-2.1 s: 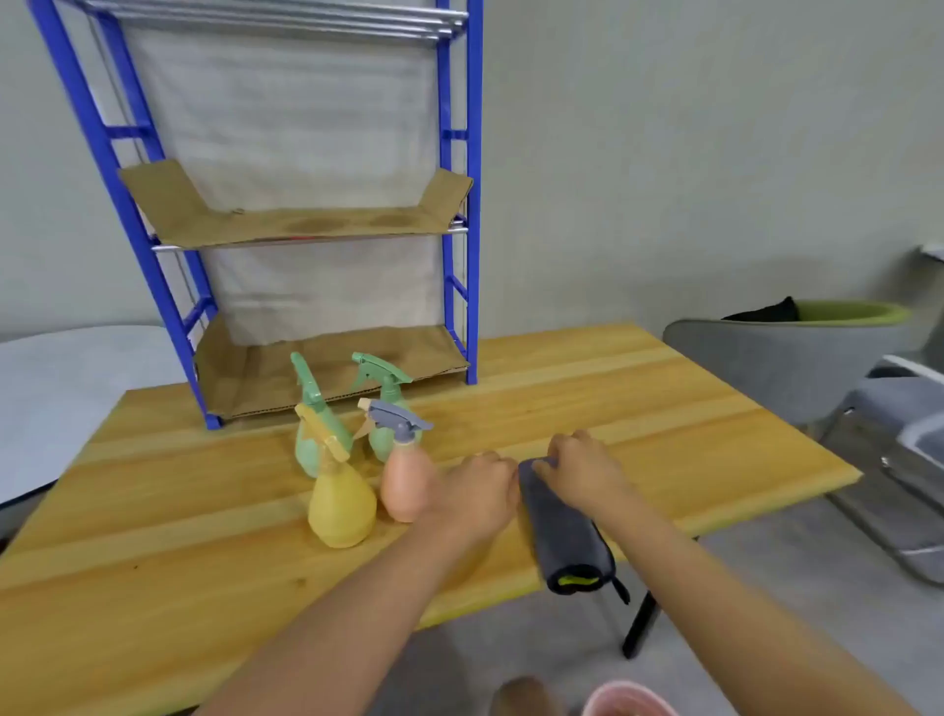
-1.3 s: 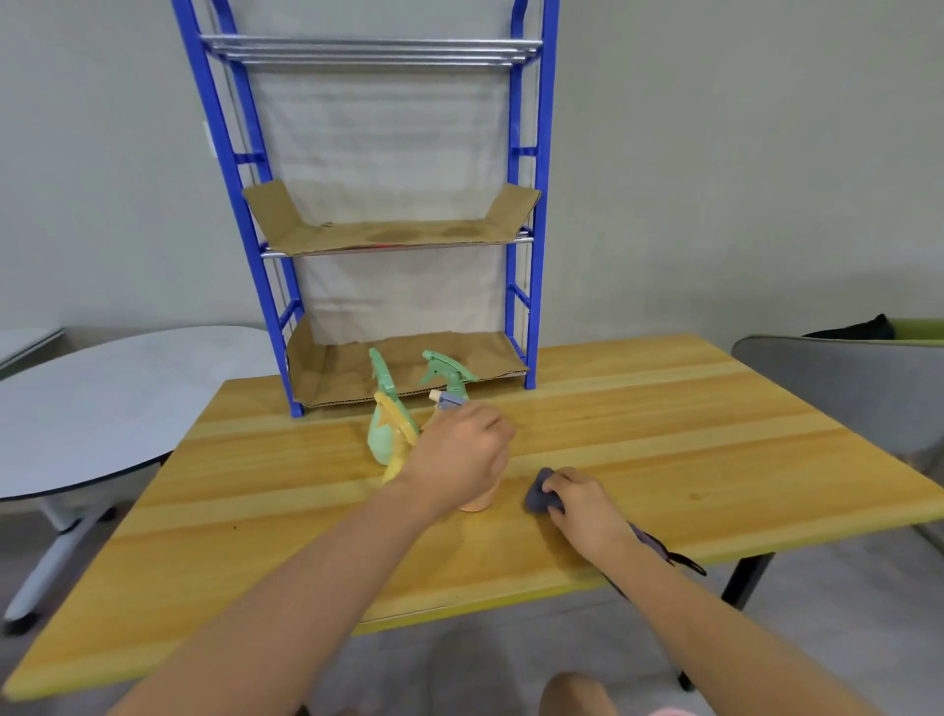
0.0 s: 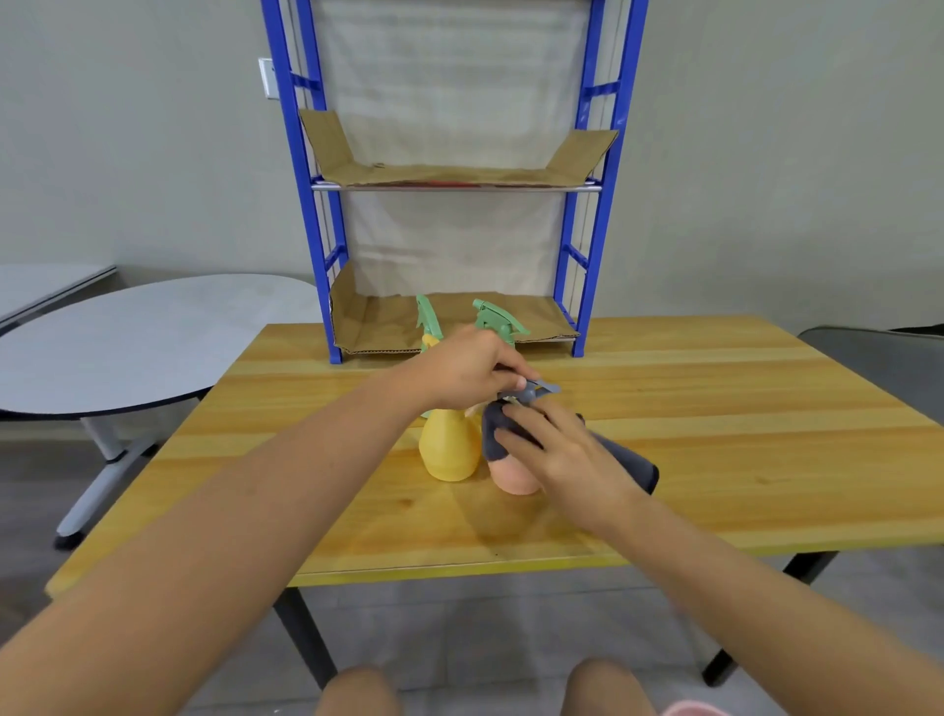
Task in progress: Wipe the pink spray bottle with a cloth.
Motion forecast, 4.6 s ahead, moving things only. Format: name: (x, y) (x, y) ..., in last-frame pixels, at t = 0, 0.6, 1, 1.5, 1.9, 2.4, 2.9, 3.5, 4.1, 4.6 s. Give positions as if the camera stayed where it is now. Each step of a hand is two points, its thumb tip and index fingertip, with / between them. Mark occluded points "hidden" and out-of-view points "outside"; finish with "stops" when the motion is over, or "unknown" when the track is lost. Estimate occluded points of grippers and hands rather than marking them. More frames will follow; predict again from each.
pink spray bottle: (512, 455) (513, 452) (512, 449) (521, 440) (530, 441) (536, 446) (542, 451) (536, 452) (529, 451) (518, 454)
dark gray cloth: (583, 447) (582, 459) (581, 456) (573, 484) (573, 480) (585, 487) (602, 488) (570, 472) (572, 500) (548, 484)
right hand: (537, 447)/(513, 439) (529, 475)/(513, 467) (515, 465)/(504, 460) (535, 490)/(514, 484) (556, 481)/(534, 476) (572, 497)/(554, 489) (581, 503)/(564, 496) (568, 452)/(556, 438) (553, 507)/(537, 506) (546, 458)/(534, 445)

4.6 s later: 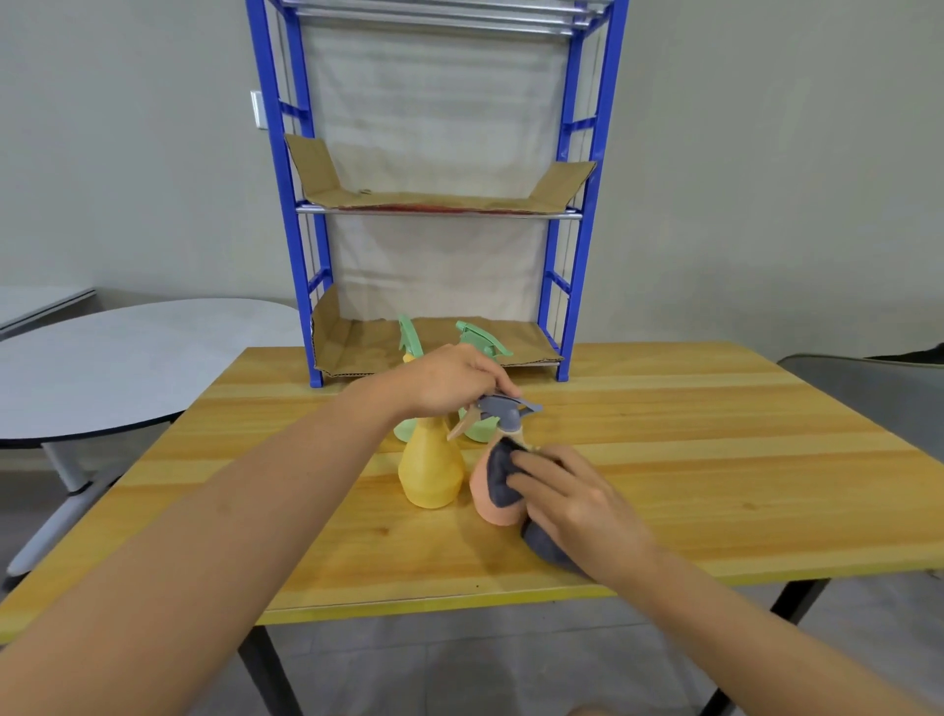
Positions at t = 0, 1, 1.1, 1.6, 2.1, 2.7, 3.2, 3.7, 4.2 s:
dark gray cloth: (531, 509) (498, 502) (517, 501) (490, 503) (484, 503) (516, 503) (564, 496) (560, 478) (598, 485)
left hand: (492, 385)/(521, 402) (487, 388)/(517, 400) (487, 387)/(517, 398) (488, 390)/(517, 400) (485, 390)/(515, 398) (486, 389)/(519, 398) (483, 362)/(499, 356) (491, 403)/(475, 400) (504, 398)/(495, 391)
right hand: (529, 481)/(516, 468) (484, 502)/(466, 483) (506, 487)/(492, 457) (487, 464)/(476, 445) (487, 466)/(473, 441) (507, 455)/(502, 437) (553, 425)/(544, 404) (540, 385)/(524, 384) (595, 414)/(585, 421)

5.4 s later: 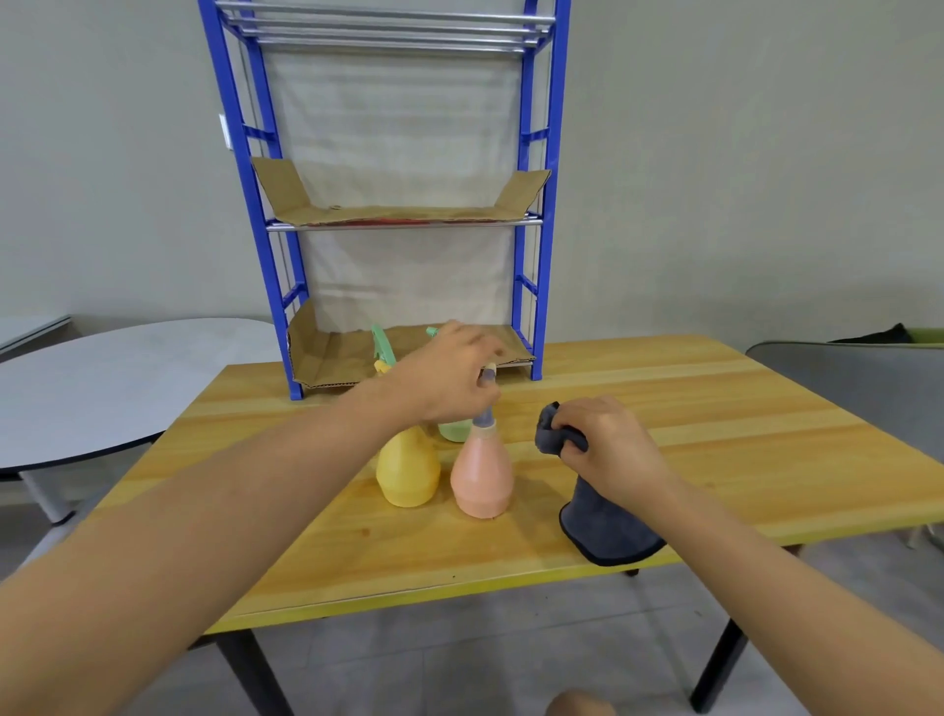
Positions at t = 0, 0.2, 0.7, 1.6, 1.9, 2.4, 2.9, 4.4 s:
pink spray bottle: (482, 462) (483, 464) (464, 462) (471, 456) (477, 481) (473, 478) (483, 466) (499, 456)
dark gray cloth: (599, 508) (584, 514) (547, 526) (520, 520) (511, 529) (518, 522) (527, 529) (543, 530)
left hand: (495, 386)/(499, 351) (510, 412)/(472, 390) (481, 429)/(469, 410) (490, 426)/(478, 409) (504, 437)/(490, 420) (502, 429)/(489, 415) (503, 434)/(487, 416) (518, 422)/(498, 411)
right hand: (577, 442)/(569, 451) (560, 449)/(554, 458) (516, 480)/(502, 476) (501, 515)/(483, 506) (487, 491)/(475, 482) (483, 499)/(482, 490) (507, 557)/(495, 544) (502, 543)/(488, 530)

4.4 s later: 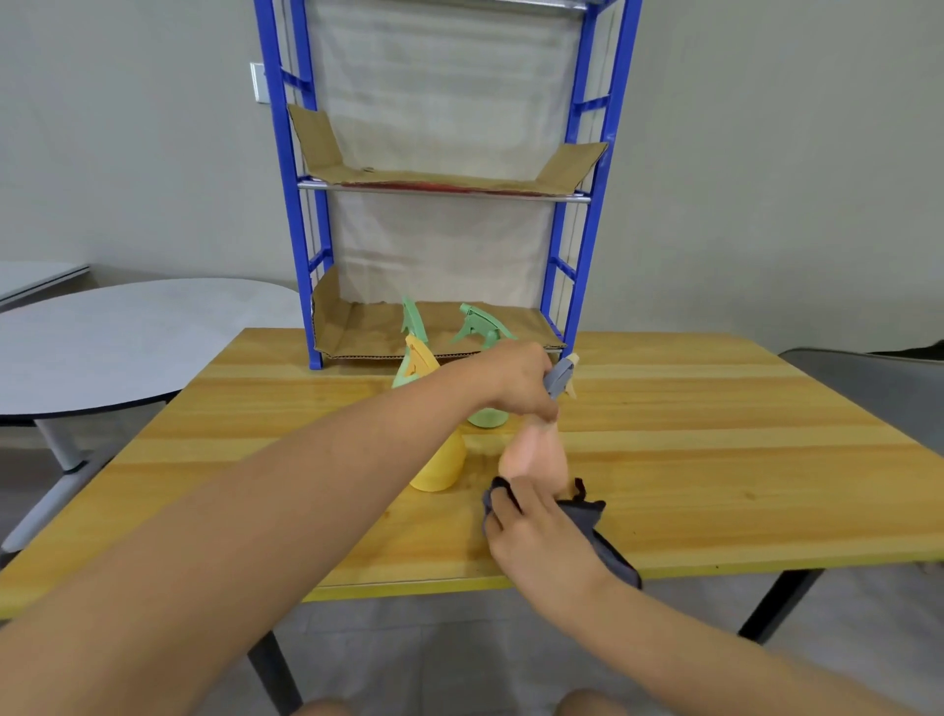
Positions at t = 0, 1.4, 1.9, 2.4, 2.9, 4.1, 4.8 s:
pink spray bottle: (534, 447) (523, 451) (505, 451) (506, 454) (509, 450) (499, 458) (511, 456)
dark gray cloth: (575, 528) (589, 515) (570, 523) (562, 536) (556, 538) (528, 496) (576, 501)
left hand: (558, 412)/(536, 399) (538, 419)/(531, 407) (527, 414)/(519, 401) (536, 417)/(507, 404) (535, 415)/(506, 402) (532, 368)/(504, 390) (532, 369)/(496, 393)
right hand: (529, 538)/(515, 523) (565, 524)/(549, 514) (555, 458)/(542, 448) (550, 518)/(532, 503) (532, 523)/(504, 501) (507, 451)/(498, 419) (569, 439)/(567, 401)

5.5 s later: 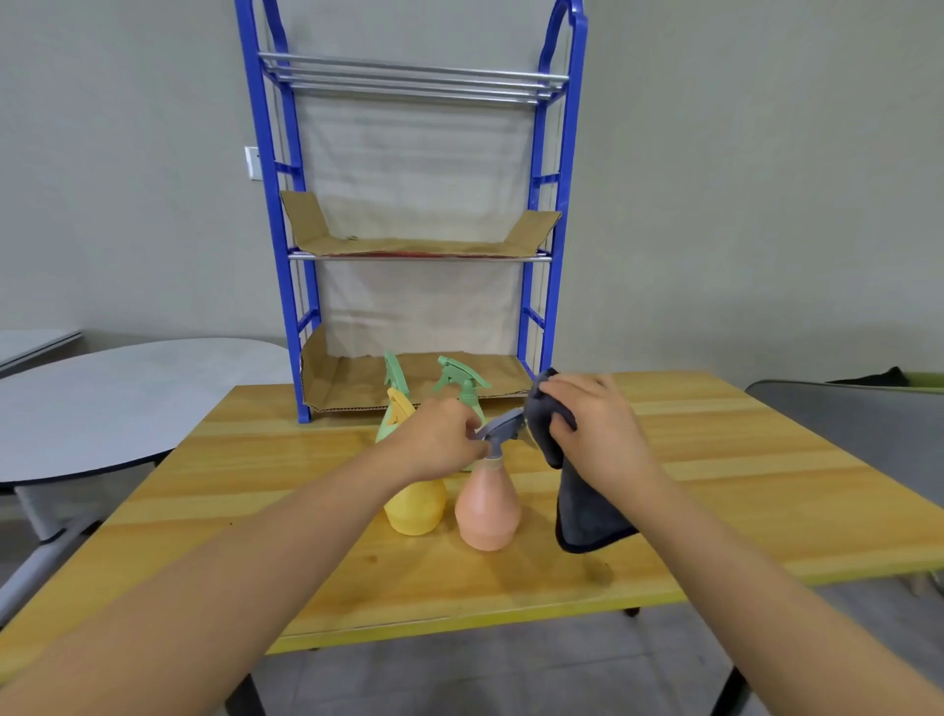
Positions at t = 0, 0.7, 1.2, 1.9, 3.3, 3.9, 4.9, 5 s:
pink spray bottle: (488, 496) (492, 509) (493, 503) (494, 492) (497, 401) (473, 382) (451, 395) (454, 393)
dark gray cloth: (581, 490) (549, 496) (552, 481) (570, 518) (548, 509) (531, 471) (514, 496) (514, 503)
left hand: (489, 440)/(465, 452) (495, 455)/(494, 453) (495, 451)/(491, 450) (506, 522)/(479, 471) (505, 401)/(485, 388) (478, 387)/(463, 379) (453, 389)/(452, 377) (463, 385)/(452, 375)
right hand: (562, 416)/(541, 401) (506, 444)/(497, 428) (526, 423)/(519, 404) (564, 457)/(548, 426) (546, 455)/(550, 416) (521, 447)/(502, 410) (509, 446)/(502, 398) (513, 449)/(504, 404)

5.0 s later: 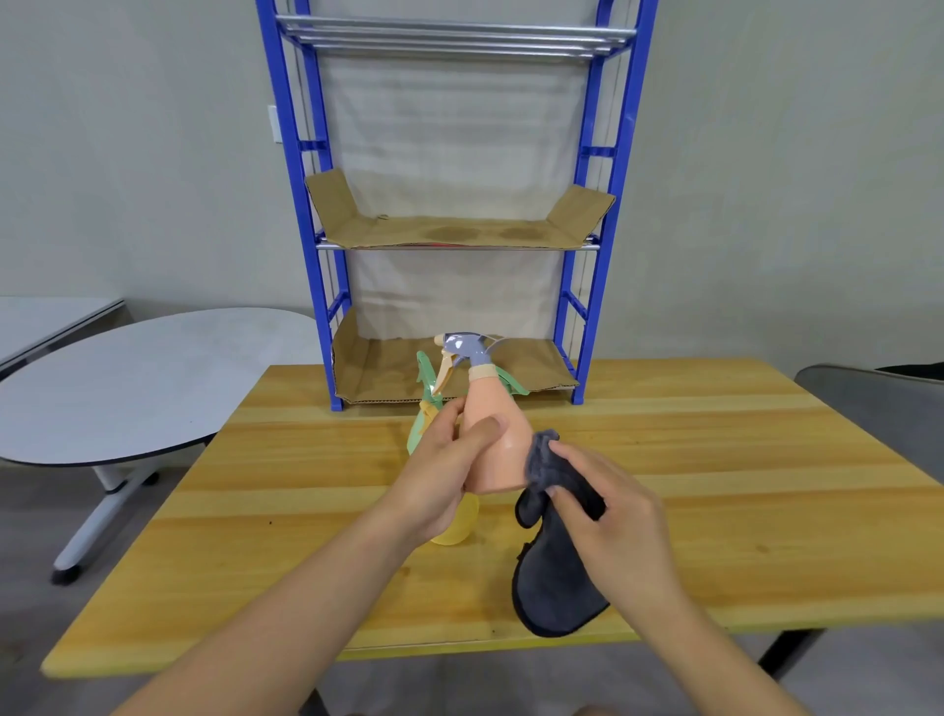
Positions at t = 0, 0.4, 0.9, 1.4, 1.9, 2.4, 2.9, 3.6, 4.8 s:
pink spray bottle: (493, 422) (500, 421) (506, 422) (518, 410) (519, 408) (536, 415) (558, 424) (559, 407) (204, 419)
dark gray cloth: (556, 554) (566, 534) (579, 561) (580, 566) (576, 555) (584, 545) (607, 517) (623, 503) (333, 494)
left hand: (503, 417)/(491, 399) (504, 422)/(501, 392) (526, 427)/(519, 409) (538, 414)/(532, 413) (550, 420)/(536, 417) (545, 413)/(540, 427) (544, 393)/(553, 419) (548, 375)/(555, 402) (232, 424)/(185, 398)
right hand: (556, 490)/(548, 445) (557, 502)/(530, 465) (571, 497)/(547, 463) (571, 503)/(551, 467) (567, 506)/(545, 471) (570, 506)/(551, 470) (590, 496)/(575, 465) (591, 477)/(572, 447) (299, 412)/(280, 402)

